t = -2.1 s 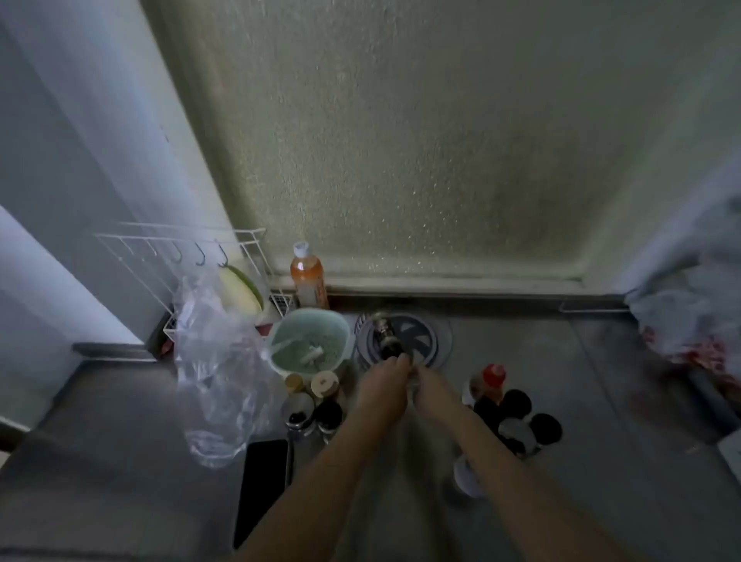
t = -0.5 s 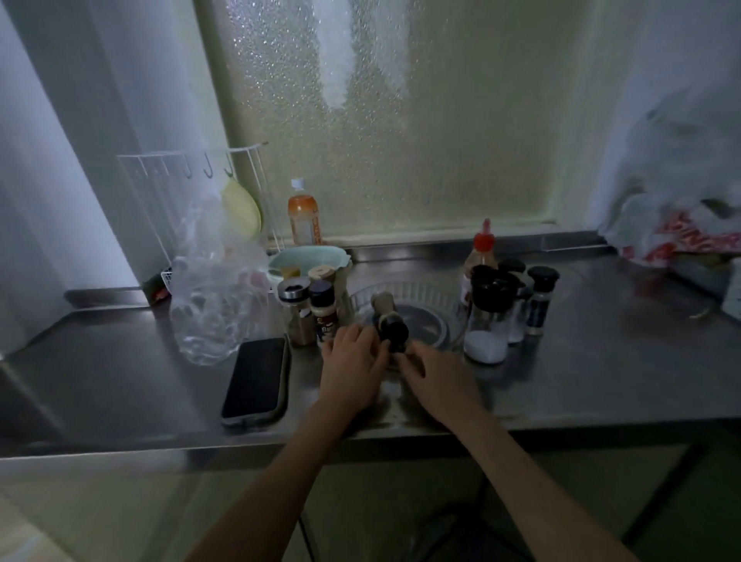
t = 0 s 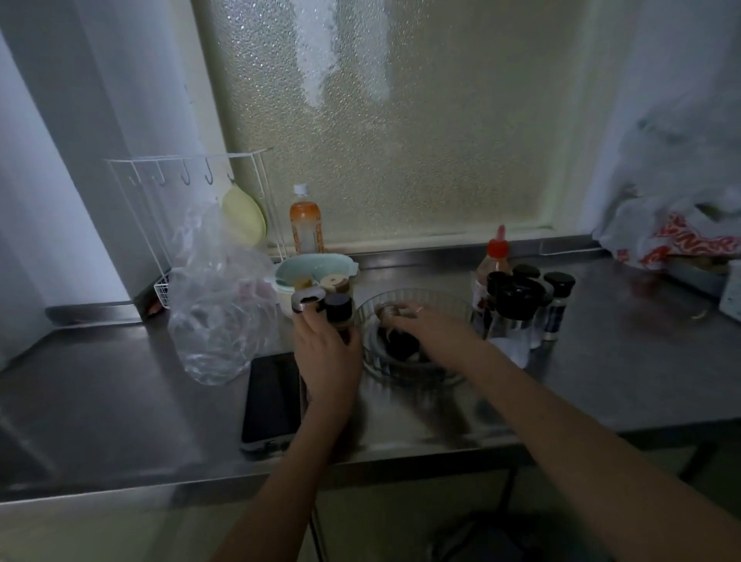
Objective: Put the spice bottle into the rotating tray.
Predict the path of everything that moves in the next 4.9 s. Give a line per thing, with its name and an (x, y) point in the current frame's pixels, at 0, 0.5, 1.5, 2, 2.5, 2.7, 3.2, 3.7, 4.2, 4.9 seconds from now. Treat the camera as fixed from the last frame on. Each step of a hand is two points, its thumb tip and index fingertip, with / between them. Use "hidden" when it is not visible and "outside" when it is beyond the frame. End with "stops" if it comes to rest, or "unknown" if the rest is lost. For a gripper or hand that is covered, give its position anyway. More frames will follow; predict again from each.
black-capped spice bottle: (396, 333) (403, 307) (414, 269) stops
black-capped spice bottle with dark red label: (339, 319) (340, 318) (389, 307) (392, 267) stops
black-topped glass salt grinder: (513, 321) (513, 321) (513, 321) (518, 317) (443, 308) (440, 309) (411, 312) stops
steel-lidded jar of brown spice: (308, 311) (308, 311) (308, 311) (312, 315) (312, 315) (313, 314) (383, 296) (374, 305) (411, 262) (411, 262)
steel-lidded jar of white powder: (538, 313) (538, 313) (538, 313) (538, 313) (538, 313) (538, 313) (538, 313) (538, 313) (527, 314) (443, 319)
left hand: (356, 333)/(322, 311) (356, 328)/(326, 317) (396, 308)/(366, 284) (334, 326)/(291, 311) (331, 329)/(299, 327) (331, 326)/(303, 324) (405, 312)/(370, 297) (389, 325)/(368, 309) (367, 341)/(367, 335) (375, 341)/(366, 325)
right hand: (405, 335)/(382, 317) (387, 293)/(399, 286) (440, 333)/(441, 326) (489, 318)/(529, 316) (428, 315)/(451, 299) (451, 317)/(464, 307) (443, 353)/(448, 357) (419, 362)/(425, 374) (510, 301)/(546, 286) (427, 287)/(462, 292)

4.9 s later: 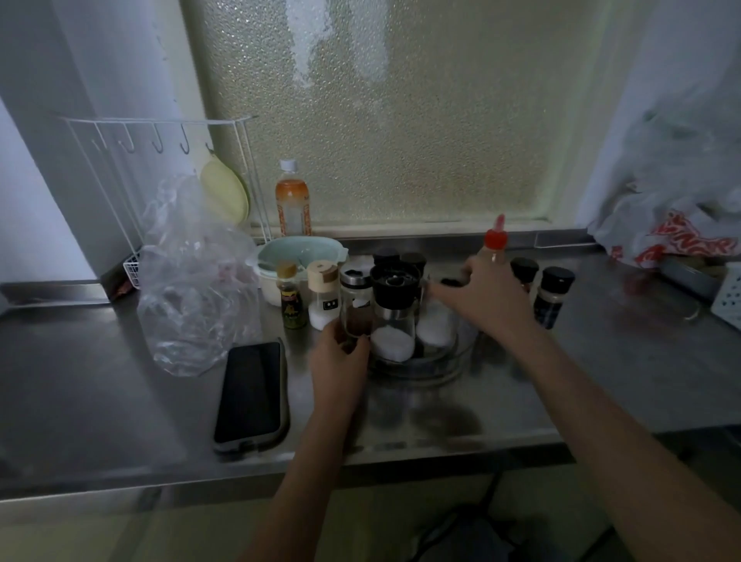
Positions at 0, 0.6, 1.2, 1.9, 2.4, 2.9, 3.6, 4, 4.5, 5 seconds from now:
steel-lidded jar of white powder: (439, 315) (376, 260) stops
black-capped spice bottle with blue label: (550, 298) (542, 301) (450, 296) (379, 301) stops
black-capped bottle of red spice: (523, 276) (523, 276) (523, 276) (510, 289) (490, 274) (417, 315) stops
black-capped spice bottle with black label: (491, 292) (491, 292) (491, 292) (491, 292) (491, 292) (491, 292) (474, 274) (447, 315) stops
red-capped chili sauce bottle: (492, 249) (492, 249) (492, 249) (492, 249) (492, 249) (492, 249) (492, 249) (492, 249) (475, 259) (486, 278)
left hand: (363, 334)/(355, 317) (365, 337)/(361, 316) (351, 331)/(350, 333) (365, 329)/(351, 308) stops
right hand: (422, 279)/(459, 286) (531, 296)/(548, 281) (443, 292)/(447, 256) (504, 295)/(526, 270) (487, 282)/(499, 275) (501, 273)/(524, 260) (474, 266)/(487, 258) (493, 263)/(493, 254) (466, 276)/(485, 261) (470, 285)/(489, 271)

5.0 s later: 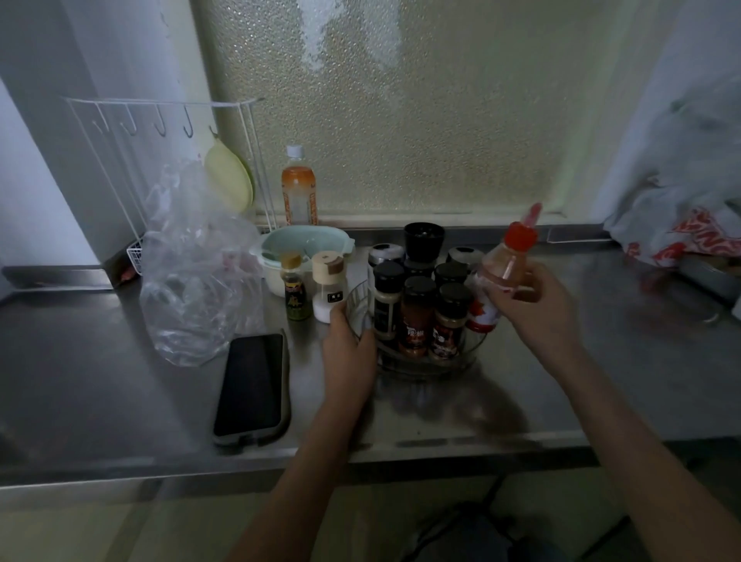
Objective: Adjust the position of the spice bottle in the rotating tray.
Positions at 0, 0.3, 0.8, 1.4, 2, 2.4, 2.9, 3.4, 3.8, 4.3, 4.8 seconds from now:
red-capped chili sauce bottle: (499, 276) (478, 288) (478, 277) stops
beige-capped salt shaker: (330, 285) (330, 285) (329, 281) (316, 262) (356, 270) (374, 292) (380, 284) stops
small yellow-capped bottle: (295, 287) (295, 287) (295, 287) (295, 287) (295, 287) (295, 287) (299, 278) (313, 265) (376, 293) (372, 312) (370, 309)
left hand: (364, 325)/(354, 300) (366, 328)/(355, 301) (331, 305)/(315, 293) (336, 270)/(308, 273) (367, 288)/(354, 286) (382, 307)/(367, 300) (320, 287)/(282, 281) (326, 278)/(315, 271) (383, 314)/(380, 303) (384, 339)/(366, 306) (382, 338)/(373, 304)
right hand: (481, 281)/(502, 267) (466, 302)/(479, 279) (474, 328)/(504, 305) (480, 321)/(483, 307) (477, 321)/(480, 307) (479, 320)/(478, 308) (478, 321)/(479, 307) (478, 319)/(479, 306) (477, 321)/(480, 308) (473, 326)/(490, 312) (461, 332)/(482, 310)

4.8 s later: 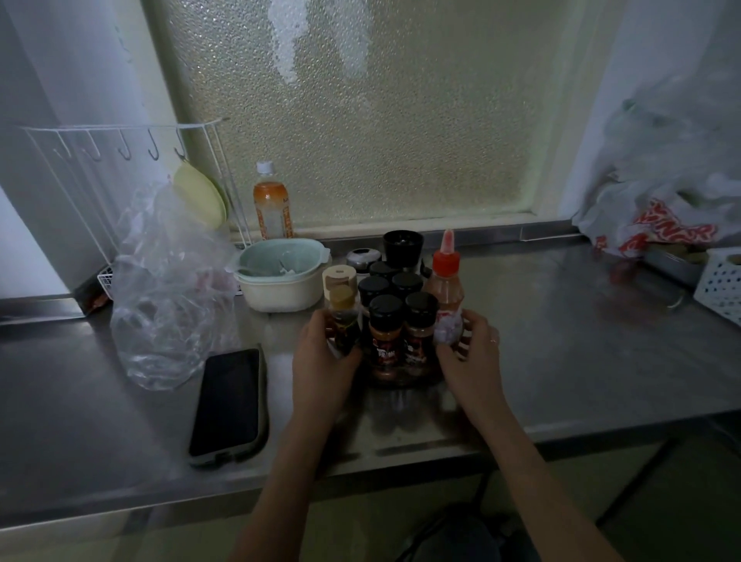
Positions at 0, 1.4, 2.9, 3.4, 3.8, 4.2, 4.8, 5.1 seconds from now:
steel-lidded jar of white powder: (364, 260) (364, 260) (342, 259) (345, 259) stops
beige-capped salt shaker: (339, 279) (339, 279) (282, 277) (282, 280) (283, 282) (293, 272) (324, 280) (320, 279)
small yellow-capped bottle: (343, 320) (337, 307) (337, 307) (332, 303) (332, 296) (358, 211) (398, 226) (408, 229)
left hand: (359, 347)/(347, 314) (354, 294)/(359, 273) (306, 268)/(282, 268) (308, 270)/(279, 268) (308, 273)/(282, 269) (321, 267)/(300, 262) (342, 285)/(335, 266) (332, 288)/(330, 267)
right hand: (436, 335)/(456, 312) (439, 317)/(443, 291) (339, 275)/(328, 256) (321, 290)/(315, 279) (327, 293)/(325, 269) (361, 165)/(379, 168) (401, 194)/(415, 198) (411, 197)/(418, 198)

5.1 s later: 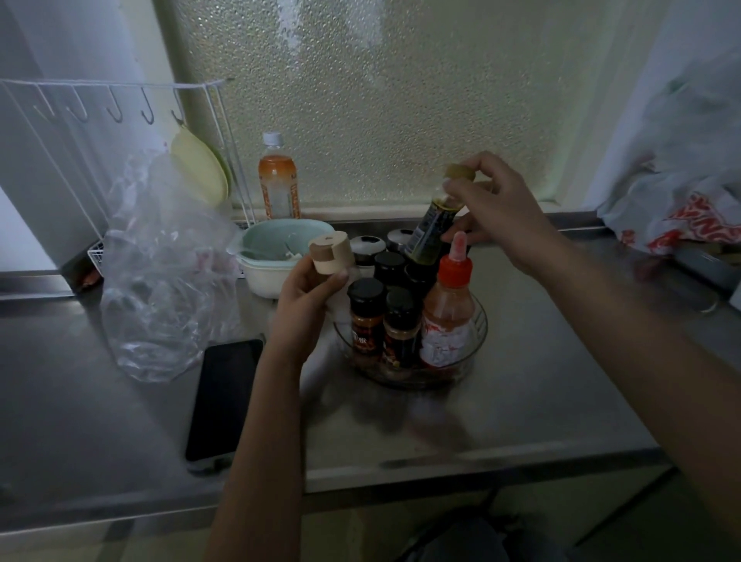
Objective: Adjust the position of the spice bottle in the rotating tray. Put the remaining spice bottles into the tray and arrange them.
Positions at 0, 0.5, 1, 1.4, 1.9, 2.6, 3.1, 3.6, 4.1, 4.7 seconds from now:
black-topped glass salt grinder: (442, 245) (442, 245) (442, 245) (442, 245) (442, 245) (475, 274) (448, 247) stops
red-capped chili sauce bottle: (448, 308) (448, 308) (448, 308) (448, 308) (448, 308) (448, 308) (448, 308) (471, 296) (468, 283) (481, 269)
beige-capped salt shaker: (335, 269) (338, 271) (343, 273) (349, 279) (367, 301) stops
small yellow-capped bottle: (438, 217) (437, 217) (435, 216) (429, 217) (437, 198) (294, 272) (317, 285) (320, 288) (321, 289) (344, 308)
left hand: (346, 279)/(344, 254) (350, 287)/(346, 259) (351, 287)/(349, 259) (350, 299)/(353, 268) (329, 269)/(318, 226) (319, 268)/(311, 265) (343, 281)/(340, 278) (345, 283)/(335, 280) (345, 285)/(337, 286) (360, 303)/(335, 288)
right hand: (443, 180)/(450, 181) (447, 181)/(451, 181) (443, 180)/(448, 183) (437, 181)/(443, 185) (445, 156)/(451, 154) (456, 305)/(453, 278) (444, 288)/(446, 269) (443, 303)/(467, 267) (447, 293)/(466, 252) (409, 339)/(432, 289)

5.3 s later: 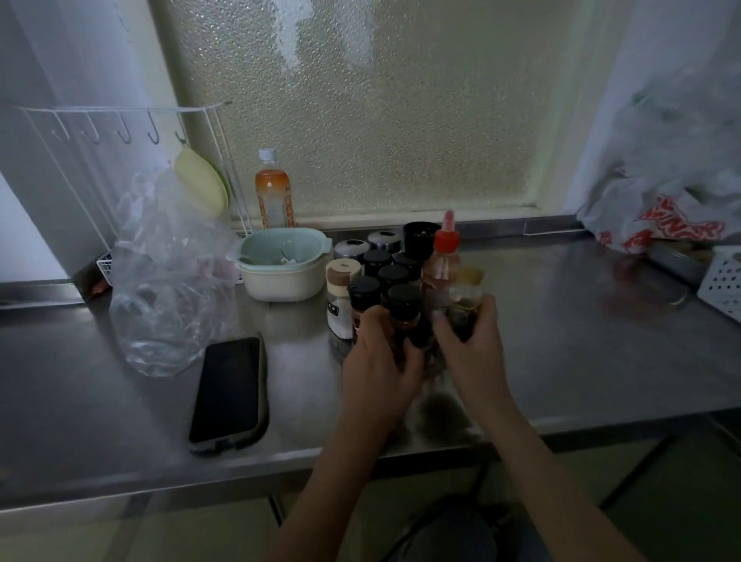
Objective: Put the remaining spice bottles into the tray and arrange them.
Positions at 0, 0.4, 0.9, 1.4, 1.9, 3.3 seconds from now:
clear rotating tray: (396, 333) (396, 333) (396, 333) (399, 333) (398, 333) (381, 264)
black-capped spice bottle with dark red label: (394, 276) (431, 289) (423, 298) (428, 275) stops
black-capped bottle of red spice: (365, 305) (365, 305) (367, 311) (375, 311) stops
black-capped spice bottle with black label: (404, 317) (395, 300) (392, 283) stops
small yellow-capped bottle: (463, 305) (458, 301) (463, 295) (415, 311) stops
left hand: (410, 339)/(389, 312) (393, 335)/(391, 328) (373, 329)/(360, 335) (381, 332)/(366, 337) (370, 334)/(368, 343) (377, 279)/(368, 280)
right hand: (432, 312)/(450, 303) (424, 309)/(443, 297) (429, 292)/(447, 284) (393, 322)/(422, 296) (408, 348)/(430, 333) (406, 278)/(415, 272)

